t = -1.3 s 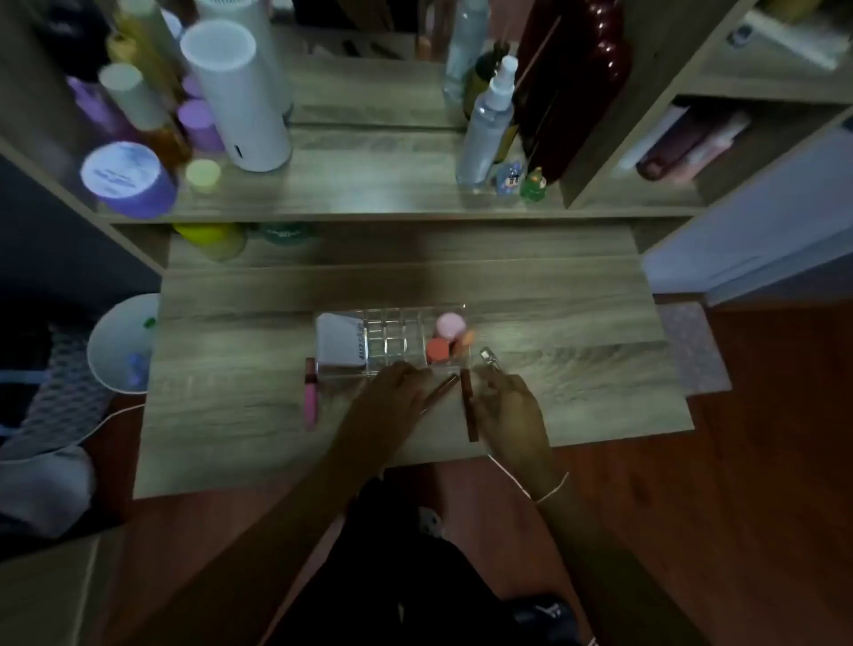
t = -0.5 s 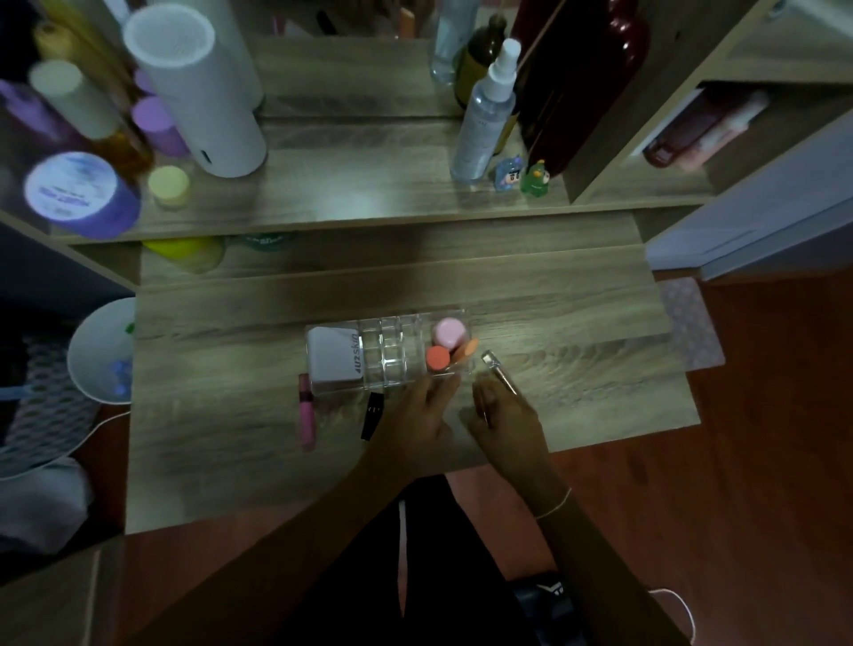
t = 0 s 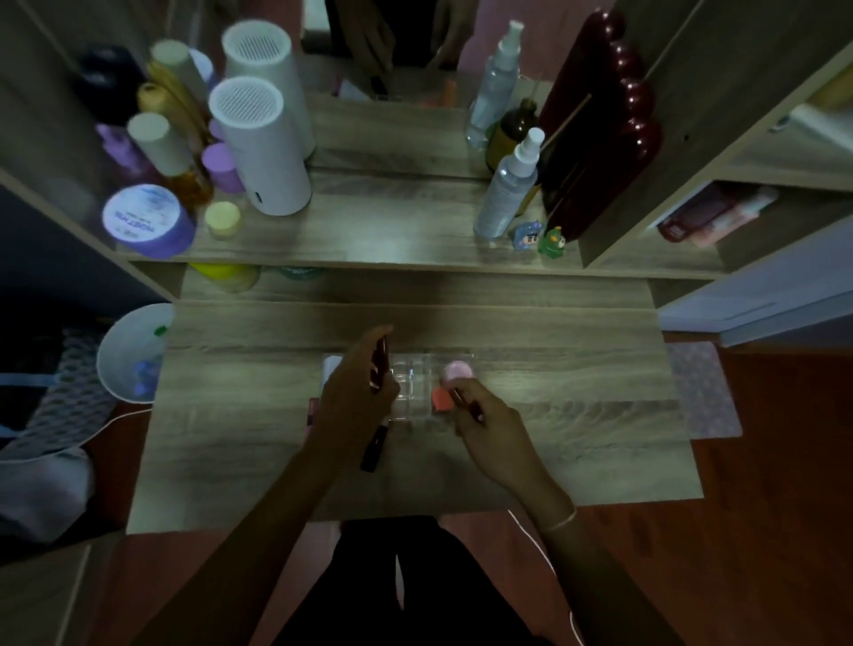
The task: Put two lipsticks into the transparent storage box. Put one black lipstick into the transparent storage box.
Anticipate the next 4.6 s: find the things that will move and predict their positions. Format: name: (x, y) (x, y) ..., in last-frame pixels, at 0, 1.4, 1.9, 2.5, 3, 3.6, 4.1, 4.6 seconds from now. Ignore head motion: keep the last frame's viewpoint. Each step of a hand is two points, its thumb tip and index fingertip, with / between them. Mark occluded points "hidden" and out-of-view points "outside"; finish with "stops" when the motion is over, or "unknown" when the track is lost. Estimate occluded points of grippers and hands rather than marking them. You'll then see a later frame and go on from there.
brown lipstick tube: (380, 364) (368, 349) (365, 354) (372, 352) stops
brown lipstick tube: (467, 405) (396, 346) (394, 352) stops
black lipstick: (375, 449) (375, 449) (375, 449) (375, 449) (375, 449) (385, 440) (365, 387) (370, 378)
gold tube with silver cap: (498, 412) (498, 412) (498, 412) (498, 412) (498, 412) (504, 420) (485, 378) (439, 340)
left hand: (394, 374)/(387, 332) (374, 358)/(372, 339) (370, 362)/(366, 333) (337, 383)/(320, 357) (373, 434)/(362, 417) (390, 447)/(382, 420) (379, 388)/(375, 379) (377, 383)/(376, 372)
right hand: (450, 405)/(438, 391) (389, 359)/(382, 341) (388, 361)/(385, 339) (429, 360)/(430, 327) (504, 397)/(506, 376) (498, 415)/(501, 382) (471, 366)/(488, 322) (433, 350)/(440, 328)

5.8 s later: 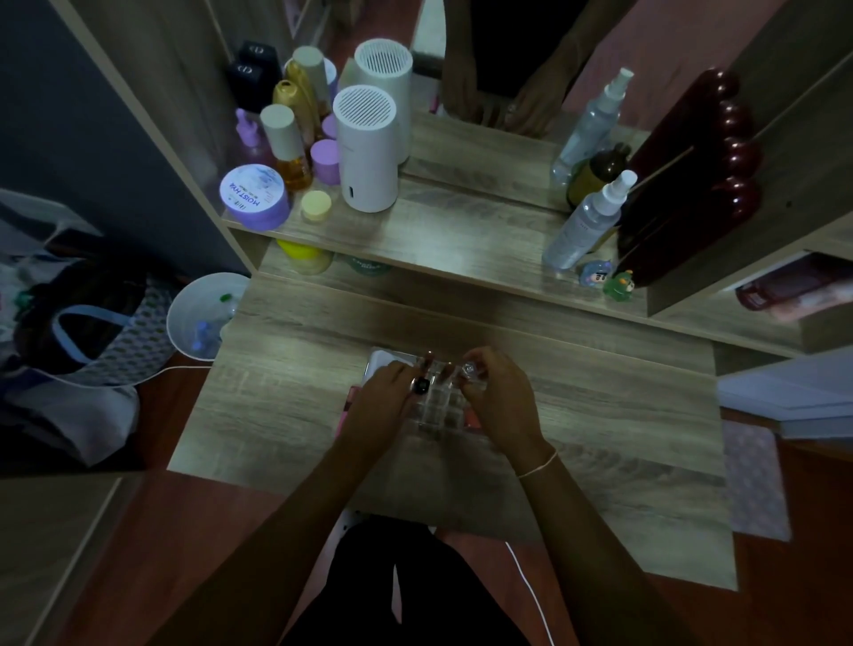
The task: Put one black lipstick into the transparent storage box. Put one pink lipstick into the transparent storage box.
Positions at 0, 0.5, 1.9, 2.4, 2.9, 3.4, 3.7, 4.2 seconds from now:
pink lipstick: (346, 409) (346, 409) (327, 392) (373, 418) (466, 413) (454, 396) (452, 393) (446, 390)
left hand: (423, 390)/(422, 379) (412, 444)/(412, 401) (260, 432)/(238, 404) (259, 433)/(236, 407) (374, 446)/(366, 401) (374, 449)/(365, 403) (368, 449)/(360, 402) (367, 446)/(355, 401)
right hand: (459, 384)/(462, 363) (460, 384)/(464, 369) (320, 416)/(316, 387) (356, 436)/(350, 408) (444, 410)/(454, 402) (439, 407)/(446, 392) (438, 404)/(449, 392) (457, 439)/(470, 429)

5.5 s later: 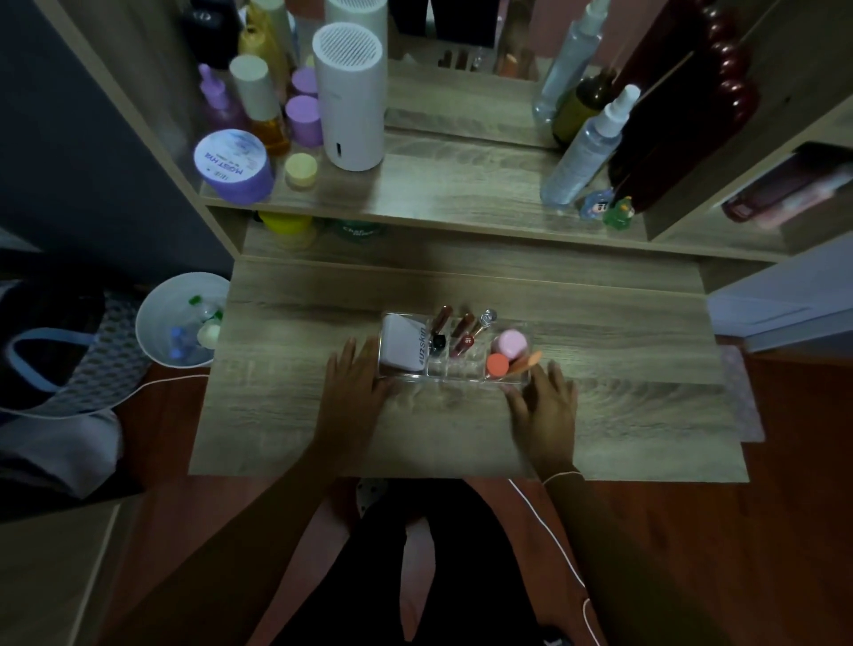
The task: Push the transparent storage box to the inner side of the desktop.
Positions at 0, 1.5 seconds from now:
transparent storage box: (453, 350) (612, 318)
left hand: (388, 378)/(374, 339) (562, 336)/(539, 312)
right hand: (509, 387)/(526, 365) (657, 355)/(663, 339)

